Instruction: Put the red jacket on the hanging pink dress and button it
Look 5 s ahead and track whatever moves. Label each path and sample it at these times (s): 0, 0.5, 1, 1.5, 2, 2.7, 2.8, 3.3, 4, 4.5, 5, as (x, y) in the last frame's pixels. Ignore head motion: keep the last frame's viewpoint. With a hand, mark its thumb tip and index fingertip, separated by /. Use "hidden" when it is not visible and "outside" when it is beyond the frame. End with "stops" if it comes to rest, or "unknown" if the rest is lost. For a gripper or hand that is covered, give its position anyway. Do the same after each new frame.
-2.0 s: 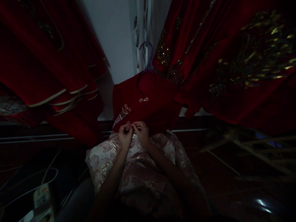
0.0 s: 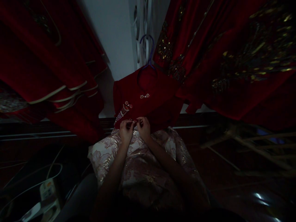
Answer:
red jacket with jeweled buttons: (147, 99) (147, 99) (148, 99) (148, 99) (149, 99) (149, 100) (150, 100) (148, 106) (147, 82) (116, 119) (114, 121)
pink brocade dress: (144, 164) (144, 164) (144, 164) (144, 164) (144, 164) (144, 164) (144, 164) (144, 164) (144, 164) (144, 160) (144, 156)
left hand: (134, 123)/(132, 122) (132, 123)/(132, 122) (127, 106)/(129, 106) (130, 105)/(130, 103) (134, 101)/(136, 101) (147, 98)/(147, 97) (146, 99)/(147, 97) (142, 98)/(144, 95) (113, 82)/(113, 80) (111, 111)/(114, 107) (128, 83)/(128, 80)
right hand: (139, 122)/(137, 121) (138, 124)/(136, 120) (139, 124)/(137, 123) (139, 124)/(138, 123) (140, 124)/(138, 123) (139, 125)/(137, 124) (138, 124)/(138, 123) (144, 82)/(145, 76) (168, 81)/(175, 85) (173, 85)/(177, 91) (177, 85)/(177, 85)

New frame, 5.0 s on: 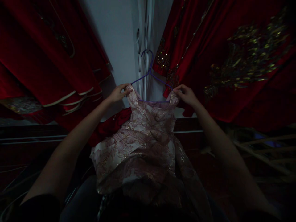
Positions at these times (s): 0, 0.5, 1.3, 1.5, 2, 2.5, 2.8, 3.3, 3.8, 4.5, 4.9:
pink brocade dress: (144, 151) (146, 151) (150, 151) (150, 154) (148, 154) (148, 152) (147, 149) stops
left hand: (130, 89)/(130, 86) (122, 106)/(118, 109) (156, 114)/(157, 113) (152, 114)/(152, 114) (158, 113)/(158, 113) (149, 101)/(150, 101) (120, 97)/(118, 98) (118, 95)/(119, 96) (117, 98)/(117, 102) (118, 92)/(119, 94) (125, 83)/(127, 90)
right hand: (174, 91)/(174, 91) (184, 100)/(183, 101) (187, 106)/(188, 106) (194, 105)/(194, 105) (185, 95)/(185, 95) (177, 88)/(178, 90) (177, 87)/(179, 89) (177, 87)/(178, 87) (177, 86)/(179, 87) (177, 86)/(178, 86) (175, 87)/(176, 88)

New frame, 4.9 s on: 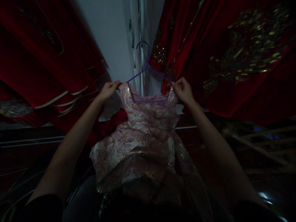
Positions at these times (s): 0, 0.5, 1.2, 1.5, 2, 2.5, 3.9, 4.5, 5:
red jacket with jeweled buttons: (114, 122) (115, 120) (116, 105) (106, 105) (116, 104) (121, 108) (122, 105) (125, 100) (140, 92)
pink brocade dress: (144, 148) (143, 146) (144, 148) (142, 152) (140, 149) (142, 151) (138, 152) stops
purple clothes hanger: (148, 70) (148, 69) (148, 68) (147, 70) (144, 65) (143, 68) stops
left hand: (120, 81)/(123, 87) (116, 116)/(114, 116) (132, 75)/(130, 76) (114, 89)/(109, 89) (129, 75)/(130, 76) (138, 73)/(137, 74) (133, 84)/(128, 88) (133, 84)/(127, 89) (133, 87)/(131, 88)
right hand: (173, 83)/(174, 84) (173, 82)/(174, 85) (174, 82)/(177, 84) (175, 81)/(177, 83) (170, 83)/(172, 86) (165, 88)/(166, 90) (141, 91)/(140, 92) (154, 86)/(155, 81) (192, 90)/(191, 86)

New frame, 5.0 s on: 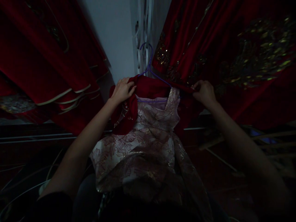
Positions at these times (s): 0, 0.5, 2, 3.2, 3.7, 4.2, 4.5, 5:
red jacket with jeweled buttons: (143, 93) (143, 93) (148, 99) stops
left hand: (136, 87)/(134, 88) (139, 89)/(137, 90) (144, 103)/(143, 98) (146, 105)/(146, 105) (147, 105)/(147, 106) (147, 103)/(148, 103) (148, 106)/(149, 104) (130, 112)/(127, 110)
right hand: (194, 92)/(193, 88) (175, 96)/(178, 92) (151, 106)/(148, 99) (148, 104)/(148, 98) (148, 104)/(148, 98) (151, 117)/(154, 104) (162, 115)/(164, 110) (143, 118)/(143, 112)

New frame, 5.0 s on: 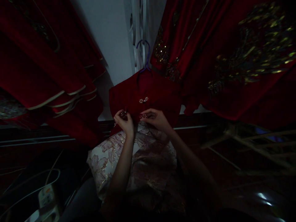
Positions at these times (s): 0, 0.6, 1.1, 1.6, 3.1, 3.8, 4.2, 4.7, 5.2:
left hand: (128, 113)/(125, 112) (128, 114)/(125, 110) (127, 112)/(127, 110) (128, 114)/(128, 111) (136, 129)/(133, 130) (132, 127)/(125, 125) (137, 129)/(126, 126) (134, 130)/(132, 128) (134, 129)/(133, 128)
right hand: (142, 120)/(142, 114) (131, 112)/(129, 109) (130, 110)/(128, 108) (132, 110)/(130, 109) (144, 126)/(146, 125) (138, 129)/(139, 128) stops

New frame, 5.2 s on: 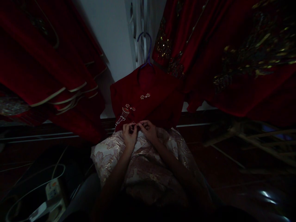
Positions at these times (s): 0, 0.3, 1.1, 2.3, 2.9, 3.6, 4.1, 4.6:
left hand: (136, 126)/(135, 125) (137, 127)/(136, 124) (138, 127)/(136, 125) (139, 127)/(136, 125) (138, 126)/(139, 125) (134, 109)/(133, 109) (148, 100)/(145, 96) (147, 98)/(147, 97)
right hand: (140, 124)/(140, 123) (140, 124)/(140, 123) (139, 126)/(140, 122) (142, 126)/(141, 123) (142, 129)/(143, 121) (146, 127)/(147, 122) (147, 127)/(149, 127) (144, 128)/(149, 124)

